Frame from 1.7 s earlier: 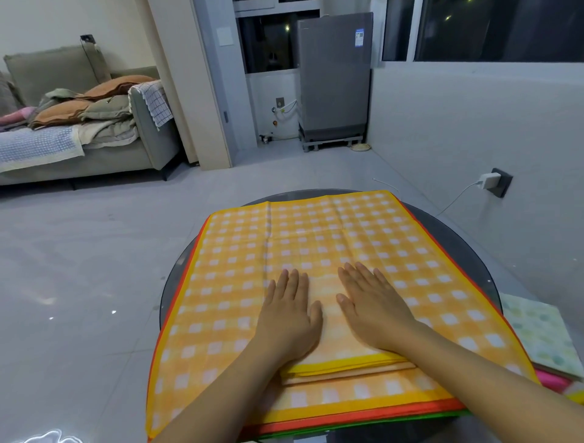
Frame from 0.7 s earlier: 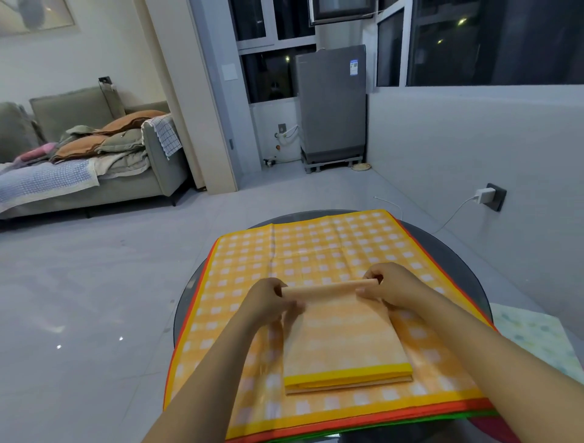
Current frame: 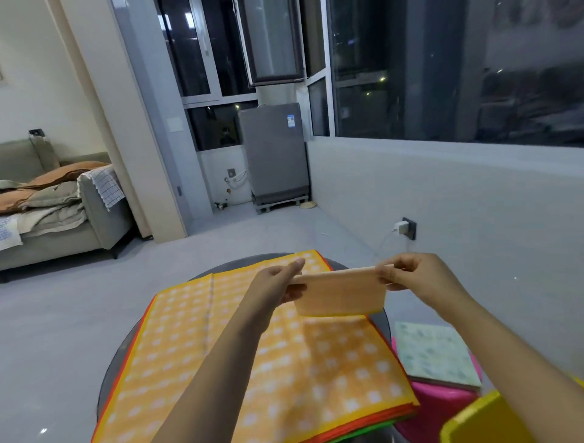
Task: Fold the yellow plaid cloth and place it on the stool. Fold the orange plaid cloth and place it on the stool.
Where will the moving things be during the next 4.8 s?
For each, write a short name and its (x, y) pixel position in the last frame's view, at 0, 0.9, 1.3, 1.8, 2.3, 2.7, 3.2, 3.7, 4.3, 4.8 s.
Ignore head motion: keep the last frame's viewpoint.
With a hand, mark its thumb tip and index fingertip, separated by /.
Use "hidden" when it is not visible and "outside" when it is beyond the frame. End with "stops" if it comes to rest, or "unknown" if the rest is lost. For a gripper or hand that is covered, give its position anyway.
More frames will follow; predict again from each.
pale yellow plaid cloth: (339, 292) (435, 309) (431, 345) (434, 348) (439, 341) (437, 350) stops
orange-yellow plaid cloth: (260, 347) (260, 347) (260, 347) (260, 347) (260, 347) (260, 347) (260, 347) (260, 347) (256, 340) (257, 335)
left hand: (304, 261)/(305, 277) (405, 320)/(401, 306) (400, 362)/(402, 344) (405, 363)/(401, 352) (420, 338)/(409, 330) (408, 282)/(406, 268) (299, 347)/(306, 341) (275, 433)/(277, 419) outside/(276, 442) (241, 411)/(231, 431)
right hand: (375, 266)/(376, 271) (470, 327)/(470, 314) (462, 365)/(462, 355) (469, 372)/(466, 360) (463, 349)/(463, 340) (434, 282)/(429, 271) (303, 343)/(296, 329) (280, 441)/(273, 418) outside (277, 394)/(281, 399)

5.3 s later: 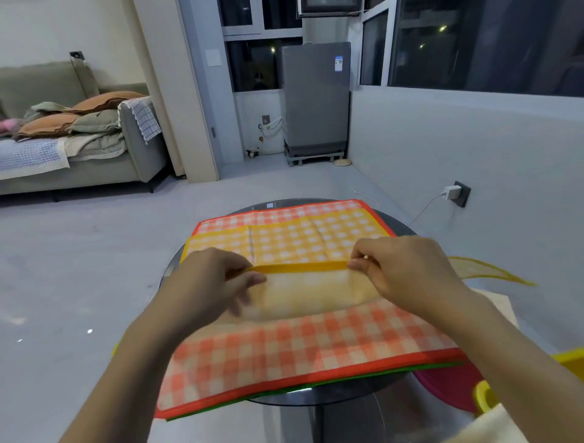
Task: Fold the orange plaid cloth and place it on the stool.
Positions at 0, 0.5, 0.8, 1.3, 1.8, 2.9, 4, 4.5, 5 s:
orange-yellow plaid cloth: (297, 269) (295, 295) (292, 306) (291, 294) (290, 292) (306, 290) (303, 320) (297, 321) (302, 304)
left hand: (265, 270)/(255, 287) (239, 246)/(244, 250) (235, 278)/(238, 279) (292, 309)/(284, 279) (291, 313)/(286, 281) (213, 317)/(215, 292) (259, 233)/(262, 232) (260, 216)/(254, 222) (259, 226)/(251, 227)
right hand: (346, 249)/(348, 253) (324, 240)/(323, 241) (315, 263)/(315, 268) (299, 302)/(292, 279) (378, 285)/(375, 263) (296, 300)/(288, 277) (301, 231)/(299, 223) (303, 214)/(306, 216) (321, 219)/(328, 219)

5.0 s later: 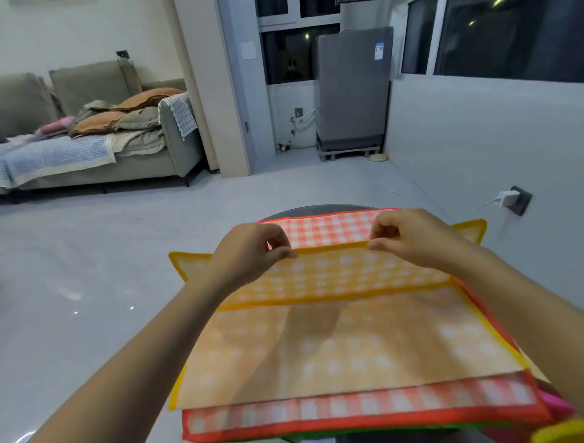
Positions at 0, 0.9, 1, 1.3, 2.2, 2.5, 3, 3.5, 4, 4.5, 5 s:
orange-yellow plaid cloth: (333, 315) (339, 341) (338, 340) (340, 338) (336, 340) (345, 338) (336, 337) (341, 334) (334, 337) (346, 333) (387, 339)
left hand: (296, 250)/(288, 250) (315, 391)/(305, 381) (316, 387)/(305, 379) (327, 312)/(325, 297) (337, 314)/(330, 284) (336, 313)/(329, 285) (283, 312)/(279, 286) (247, 313)/(238, 293) (228, 315)/(214, 301) (236, 251)/(231, 269) (350, 265)/(337, 265)
right hand: (364, 245)/(373, 246) (387, 374)/(391, 368) (387, 375)/(390, 368) (356, 325)/(351, 309) (412, 293)/(414, 269) (377, 287)/(374, 262) (331, 310)/(327, 284) (322, 312)/(316, 288) (276, 379)/(272, 316) (289, 345)/(290, 298) (365, 288)/(356, 286)

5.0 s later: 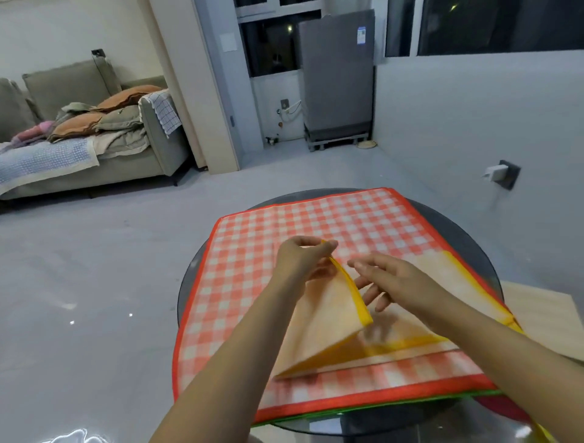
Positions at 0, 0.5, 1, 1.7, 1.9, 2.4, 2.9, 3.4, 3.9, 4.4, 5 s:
orange-yellow plaid cloth: (379, 315) (388, 310) (361, 304) (315, 285) (320, 287) (324, 288) (327, 285) (326, 284) (322, 275) (336, 314) (336, 317)
left hand: (337, 243)/(324, 245) (343, 261)/(334, 259) (315, 273)/(314, 280) (317, 296)/(314, 273) (325, 306)/(316, 277) (304, 308)/(290, 279) (295, 263)/(292, 258) (284, 261)/(279, 271) (268, 252)/(282, 261) (260, 263)/(283, 282) (309, 279)/(309, 257)
right hand: (352, 263)/(344, 262) (353, 316)/(362, 283) (363, 302)/(363, 267) (328, 278)/(319, 268) (332, 308)/(327, 278) (355, 302)/(357, 271) (346, 264)/(347, 251) (353, 256)/(356, 266) (361, 244)/(355, 249) (364, 252)/(358, 267) (335, 270)/(327, 252)

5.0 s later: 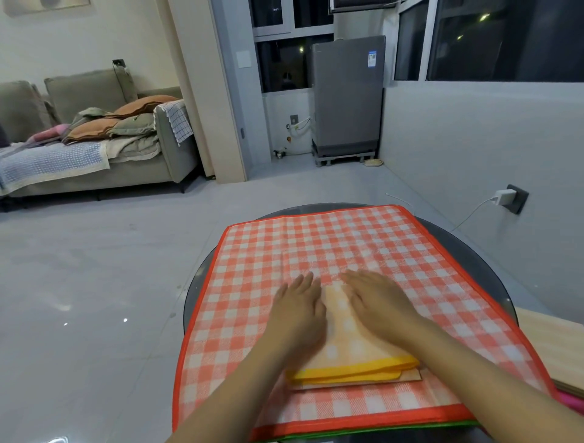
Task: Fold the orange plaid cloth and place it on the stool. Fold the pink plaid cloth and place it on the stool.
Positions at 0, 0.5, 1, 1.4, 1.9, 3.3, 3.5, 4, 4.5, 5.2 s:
orange-yellow plaid cloth: (345, 333) (344, 336) (345, 334) (345, 331) (459, 273) (547, 336) (544, 341) (541, 344) (573, 336) (568, 349)
left hand: (320, 292)/(319, 270) (315, 305)/(303, 280) (300, 292)/(284, 288) (299, 287)/(290, 285) (403, 217)/(406, 218) (504, 334)/(499, 324) (505, 342)/(499, 333) (503, 349)/(496, 341) (552, 319)/(556, 311) (436, 257)/(456, 250)
right hand: (346, 284)/(338, 265) (355, 298)/(358, 273) (370, 283)/(374, 277) (373, 276)/(379, 273) (526, 214)/(522, 225) outside outside outside outside (470, 273)/(462, 252)

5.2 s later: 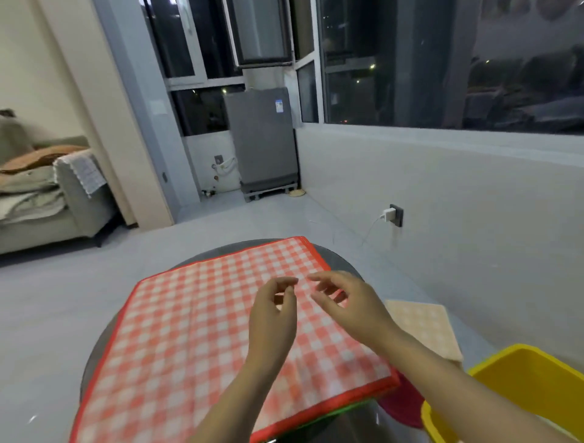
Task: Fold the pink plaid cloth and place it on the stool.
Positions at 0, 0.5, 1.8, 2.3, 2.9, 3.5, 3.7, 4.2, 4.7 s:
pink plaid cloth with red trim: (233, 324) (233, 324) (247, 314) (252, 333) (251, 332) (247, 327) (242, 329) (242, 327) (258, 321)
left hand: (291, 284)/(301, 276) (256, 396)/(258, 396) (210, 375)/(211, 373) (184, 302)/(186, 302) (192, 325)/(197, 327) (226, 359)/(218, 330) (227, 360)/(219, 331) (228, 359)/(219, 331) (197, 368)/(194, 340)
right hand: (312, 292)/(305, 277) (263, 395)/(256, 372) (261, 355)/(268, 359) (255, 291)/(254, 293) (250, 308)/(243, 302) (252, 347)/(248, 320) (295, 329)/(292, 305) (285, 327)/(283, 303) (237, 351)/(234, 324)

